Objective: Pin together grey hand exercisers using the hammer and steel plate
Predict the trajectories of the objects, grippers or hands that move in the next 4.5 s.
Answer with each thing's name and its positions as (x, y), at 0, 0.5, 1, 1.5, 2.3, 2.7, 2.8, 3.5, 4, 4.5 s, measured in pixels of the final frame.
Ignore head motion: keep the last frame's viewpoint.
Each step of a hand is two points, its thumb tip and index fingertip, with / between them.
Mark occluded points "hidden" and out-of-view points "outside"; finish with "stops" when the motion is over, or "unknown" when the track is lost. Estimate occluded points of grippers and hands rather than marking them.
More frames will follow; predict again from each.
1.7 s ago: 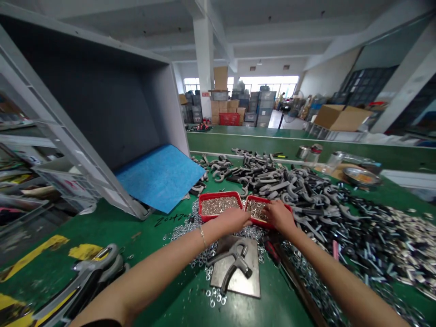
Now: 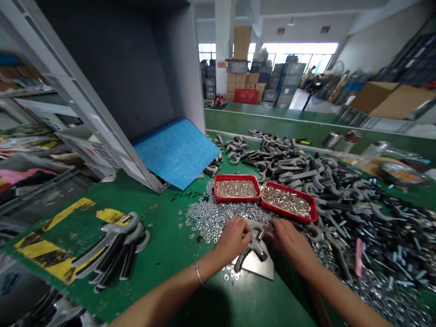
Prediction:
grey and black hand exerciser: (253, 243) (259, 244) (256, 247) (256, 242) (262, 245) (260, 244) (258, 244) (252, 243) (254, 243) (251, 241)
wooden-handled hammer: (312, 289) (313, 258) (289, 257) (302, 262) (322, 269) stops
red-handled awl: (292, 245) (292, 245) (292, 245) (292, 244) (286, 247) (281, 249) (285, 242) (265, 227) (280, 225) (281, 234)
left hand: (250, 232)/(250, 234) (259, 254)/(258, 245) (249, 253)/(247, 219) (244, 240)/(244, 222) (249, 247)/(261, 235) (258, 257)/(260, 259) (256, 256)/(257, 260) (249, 256)/(248, 235) (251, 256)/(249, 233) (226, 185)/(226, 187)
right hand: (273, 234)/(273, 232) (302, 253)/(304, 250) (282, 260)/(276, 257) (297, 252)/(297, 250) (279, 238)/(274, 234) (279, 253)/(274, 246) (281, 240)/(276, 238) (259, 228)/(261, 230) (274, 228)/(277, 233) (250, 191)/(250, 194)

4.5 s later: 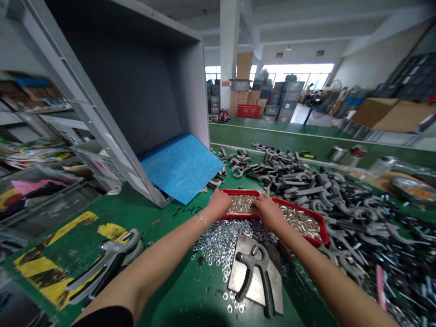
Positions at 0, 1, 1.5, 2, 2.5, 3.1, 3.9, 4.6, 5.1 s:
wooden-handled hammer: (338, 305) (338, 305) (338, 305) (338, 305) (338, 305) (337, 286) (297, 298) (311, 307) (310, 307)
left hand: (229, 201)/(229, 203) (258, 260)/(255, 262) (257, 263)/(253, 264) (261, 268)/(257, 264) (249, 258)/(255, 256) (237, 206)/(234, 203) (249, 243)/(251, 242) (258, 248)/(257, 249) (253, 246)/(255, 247)
right hand: (254, 208)/(255, 211) (266, 263)/(264, 267) (260, 265)/(259, 268) (265, 277)/(257, 268) (269, 283)/(255, 265) (337, 298)/(343, 300) (295, 302)/(294, 308) (309, 313)/outside (308, 309)/(303, 326)

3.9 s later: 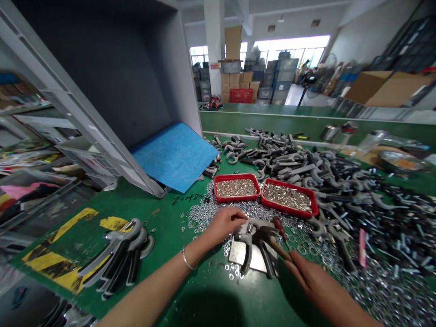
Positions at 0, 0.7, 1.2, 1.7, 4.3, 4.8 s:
wooden-handled hammer: (289, 260) (303, 266) (303, 267) (303, 267) (311, 295) (311, 295)
left hand: (245, 219)/(247, 218) (254, 223)/(253, 224) (249, 222)/(252, 223) (254, 219)/(253, 224) (180, 237)/(188, 228) (209, 216)/(212, 213)
right hand: (287, 263)/(286, 269) (299, 271)/(296, 283) (298, 268)/(295, 282) (300, 268)/(297, 283) (326, 284)/(325, 290) unknown

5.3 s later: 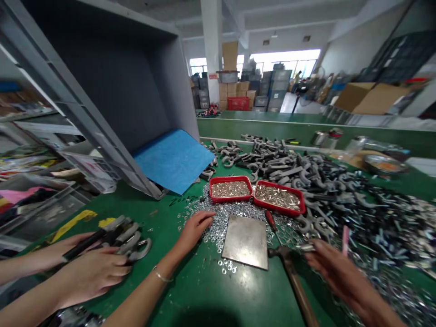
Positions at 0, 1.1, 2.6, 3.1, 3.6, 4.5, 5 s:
short grey exerciser handle: hidden hidden hidden hidden (225, 270) (233, 260) (248, 257)
small shiny metal fitting: (308, 247) (256, 278) hidden hidden hidden (230, 241) (238, 239)
left hand: (213, 218)/(215, 214) (253, 273)/(252, 269) (196, 182)/(199, 178) (195, 192)/(199, 186) (231, 268)/(231, 258) (239, 244)/(238, 253) (246, 244)/(250, 245)
right hand: (313, 248)/(309, 243) (258, 282)/(256, 281) unknown

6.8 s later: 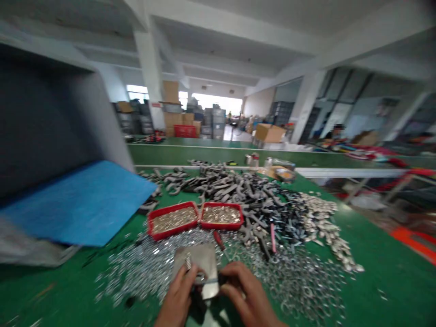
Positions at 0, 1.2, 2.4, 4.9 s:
short grey exerciser handle: (199, 289) outside outside (180, 268)
small shiny metal fitting: (189, 263) (172, 301) (177, 323) (198, 262)
left hand: (196, 280)/(200, 273) (177, 317)/(181, 316) outside (229, 274)/(233, 271)
right hand: (223, 286)/(218, 279) outside outside unknown

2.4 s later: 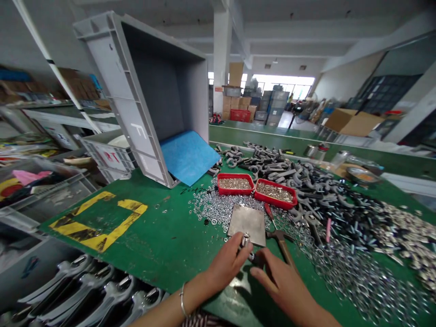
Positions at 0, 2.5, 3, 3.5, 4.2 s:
wooden-handled hammer: (290, 262) hidden (287, 261) (292, 247) (283, 235)
short grey exerciser handle: (249, 254) (246, 213) (243, 215) (245, 220) (244, 219)
small shiny metal fitting: (245, 240) (253, 219) stops
left hand: (252, 244)/(251, 248) (285, 232)/(288, 232) (239, 213)/(240, 214) (245, 211)/(245, 215) (249, 233)/(248, 203)

